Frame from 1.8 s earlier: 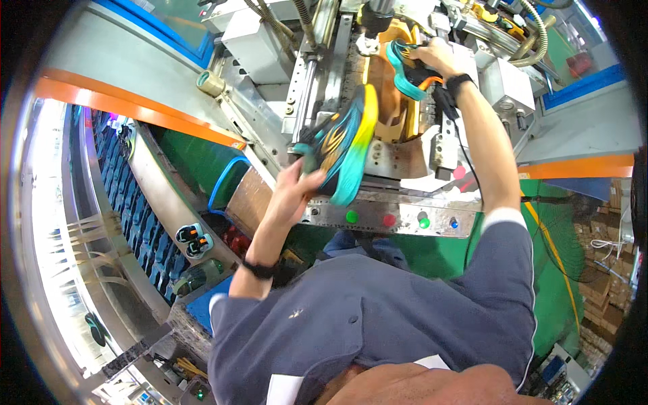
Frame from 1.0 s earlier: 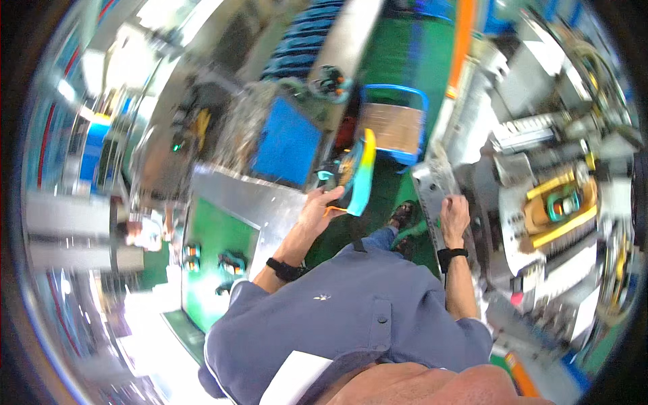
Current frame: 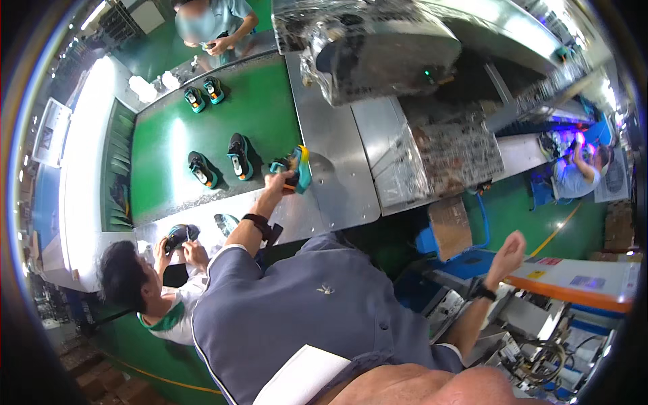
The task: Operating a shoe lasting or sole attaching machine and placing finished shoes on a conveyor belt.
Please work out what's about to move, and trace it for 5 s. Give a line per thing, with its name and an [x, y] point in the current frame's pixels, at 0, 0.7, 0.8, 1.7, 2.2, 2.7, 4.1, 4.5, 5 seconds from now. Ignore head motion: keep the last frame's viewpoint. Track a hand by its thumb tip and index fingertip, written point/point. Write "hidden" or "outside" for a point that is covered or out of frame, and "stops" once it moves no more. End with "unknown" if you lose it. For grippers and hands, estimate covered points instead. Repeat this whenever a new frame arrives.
black and teal sneaker: [293, 170] [250, 85] stops
black and teal sneaker: [473, 385] [473, 385] [473, 385] [473, 385] [473, 385] [473, 385] [450, 288] [400, 280] [319, 200]
black and teal sneaker: hidden outside outside [500, 35] [505, 318] outside [475, 387] stops
left hand: [293, 171]/[290, 172] [267, 96]/[258, 95] [284, 123]/[284, 123] [404, 140]/[430, 166] [510, 313]/[508, 325] [470, 395]/[467, 387] [443, 290]/[443, 280] [399, 282]/[396, 273] [321, 203]/[317, 201]
right hand: [512, 237]/[515, 234] outside outside [579, 45]/[571, 34] [516, 363]/[524, 347] outside [475, 371]/[478, 371] [436, 317]/[439, 315] [450, 311]/[452, 310]

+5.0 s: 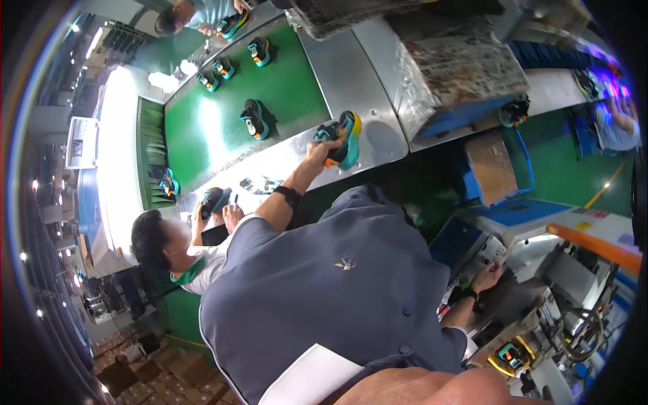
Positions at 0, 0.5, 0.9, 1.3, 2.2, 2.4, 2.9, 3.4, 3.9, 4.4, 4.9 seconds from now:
black and teal sneaker: [339, 140] [288, 101] [280, 50] [253, 32] hidden hidden hidden [275, 39] [275, 39] hidden hidden
black and teal sneaker: hidden hidden hidden hidden outside outside hidden [492, 33] [493, 40] [482, 30] [486, 44]
left hand: [340, 142]/[338, 141] [291, 103]/[289, 105] [283, 52]/[278, 56] [267, 39]/[266, 37] unknown
right hand: [492, 261]/[495, 261] [543, 108]/[549, 106] [534, 84]/[542, 86] [524, 76]/[531, 77] [501, 63]/[509, 56] [498, 61]/[508, 57] [495, 63]/[507, 52] [486, 90]/[502, 50] [504, 68]/[511, 38] [479, 56]/[483, 32] [468, 41]/[486, 36]

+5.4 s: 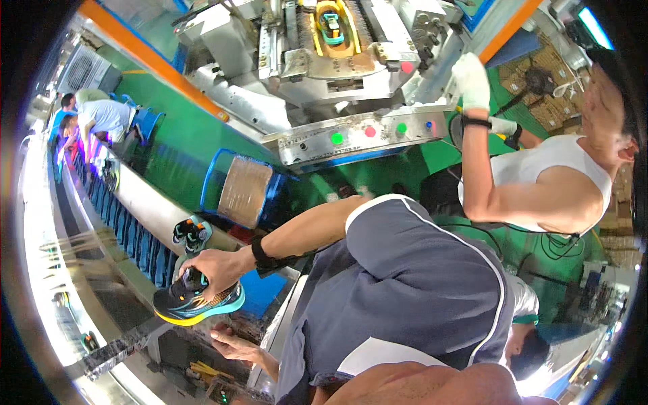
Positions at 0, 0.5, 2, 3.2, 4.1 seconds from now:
black and teal sneaker: [198, 299] [221, 223] [223, 353] stops
black cable: [559, 243] [559, 243] [559, 243] [593, 243] [578, 248]
left hand: [211, 330]/[214, 324] [222, 241]/[222, 236] [308, 226]/[304, 212] [558, 213]/[579, 210] [572, 208]/[579, 207]
right hand: [210, 299]/[184, 278] [239, 236]/[226, 202] [298, 212]/[289, 200] [573, 236]/[578, 235] [526, 273]/[525, 273]

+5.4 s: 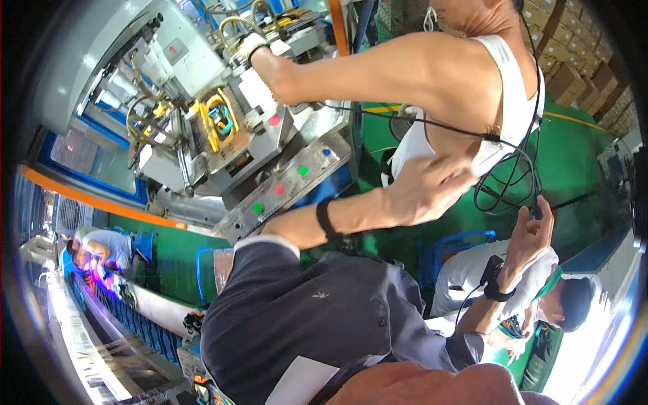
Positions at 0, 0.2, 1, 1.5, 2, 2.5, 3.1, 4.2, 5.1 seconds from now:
black and teal sneaker: [220, 118] [220, 118] [220, 118] [220, 118] [220, 118] [220, 118] [220, 118] [216, 122] [176, 208]
black and teal sneaker: [206, 391] [206, 391] [206, 391] [206, 391] [206, 391] [206, 391] outside [271, 95] [220, 125]
left hand: [461, 188]/[470, 180] [425, 215]/[431, 205] [339, 239]/[341, 228] [317, 226]/[314, 228] [267, 227]/[270, 208] [269, 314]/[256, 306] [267, 364]/[255, 353] [224, 121]/[218, 132] [182, 230]/[185, 227]
right hand: [526, 211]/[542, 198] [523, 201]/[534, 192] [383, 218]/[383, 213] [303, 215]/[302, 208] [271, 201]/[275, 205] [192, 299]/[190, 298] outside [282, 94]/[287, 78] [215, 119]/[221, 109]

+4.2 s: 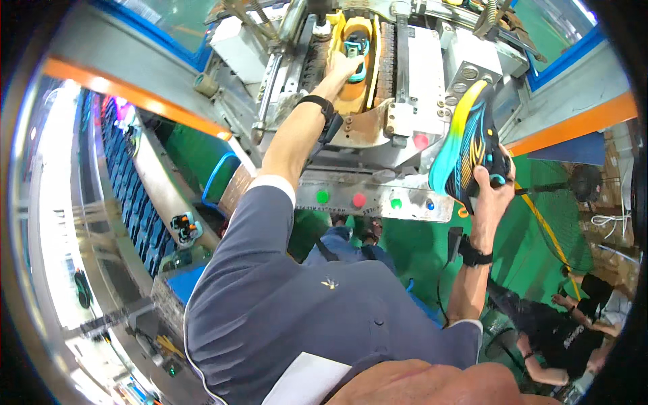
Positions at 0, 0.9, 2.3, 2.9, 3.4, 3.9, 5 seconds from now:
black and teal sneaker: [355, 53] [239, 161] [250, 279] [292, 355] [306, 379] [309, 378] hidden
black and teal sneaker: [470, 147] [348, 55] [324, 80] stops
black and teal sneaker: hidden hidden hidden hidden [131, 380] [147, 404] [201, 240]
left hand: [364, 59]/[347, 61] [229, 193]/[233, 177] [264, 296]/[258, 288] [294, 352]/[296, 350] [310, 368]/[317, 375] [312, 366]/[320, 373] [194, 260]/[203, 233]
right hand: [481, 165]/[499, 146] [355, 44]/[369, 38] [306, 180]/[306, 177] [204, 194]/[205, 190] [130, 392]/[120, 386] [148, 399]/[142, 397] [186, 230]/[180, 191]

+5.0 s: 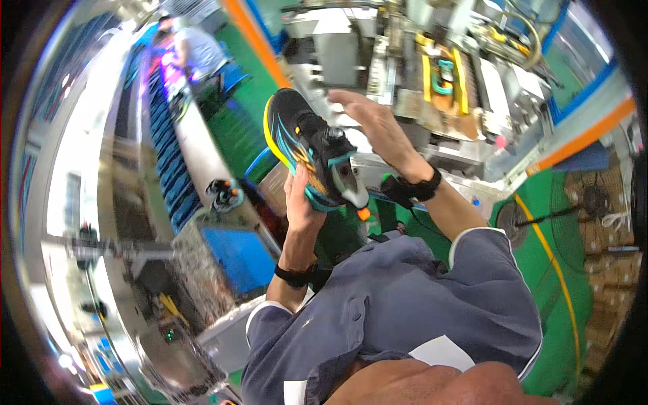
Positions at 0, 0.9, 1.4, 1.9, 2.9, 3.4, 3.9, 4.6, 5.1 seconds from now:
black and teal sneaker: [443, 77] [438, 73] [363, 104] [335, 216] [290, 376] [283, 387] [279, 384] outside hidden
black and teal sneaker: [314, 150] [515, 105] [441, 85] [441, 72] stops
black and teal sneaker: hidden hidden hidden hidden hidden hidden [91, 283] [105, 355] [302, 126]
left hand: [297, 166]/[313, 147] [441, 77]/[433, 74] [352, 146]/[346, 141] [339, 235]/[335, 233] [300, 365]/[304, 370] [301, 361]/[305, 373] [302, 363]/[307, 374] [228, 324]/[200, 317] [333, 166]/[316, 150]
right hand: [338, 114]/[332, 89] [518, 100]/[529, 99] [440, 69]/[449, 66] [389, 151]/[386, 149] [145, 194]/[141, 191] unknown

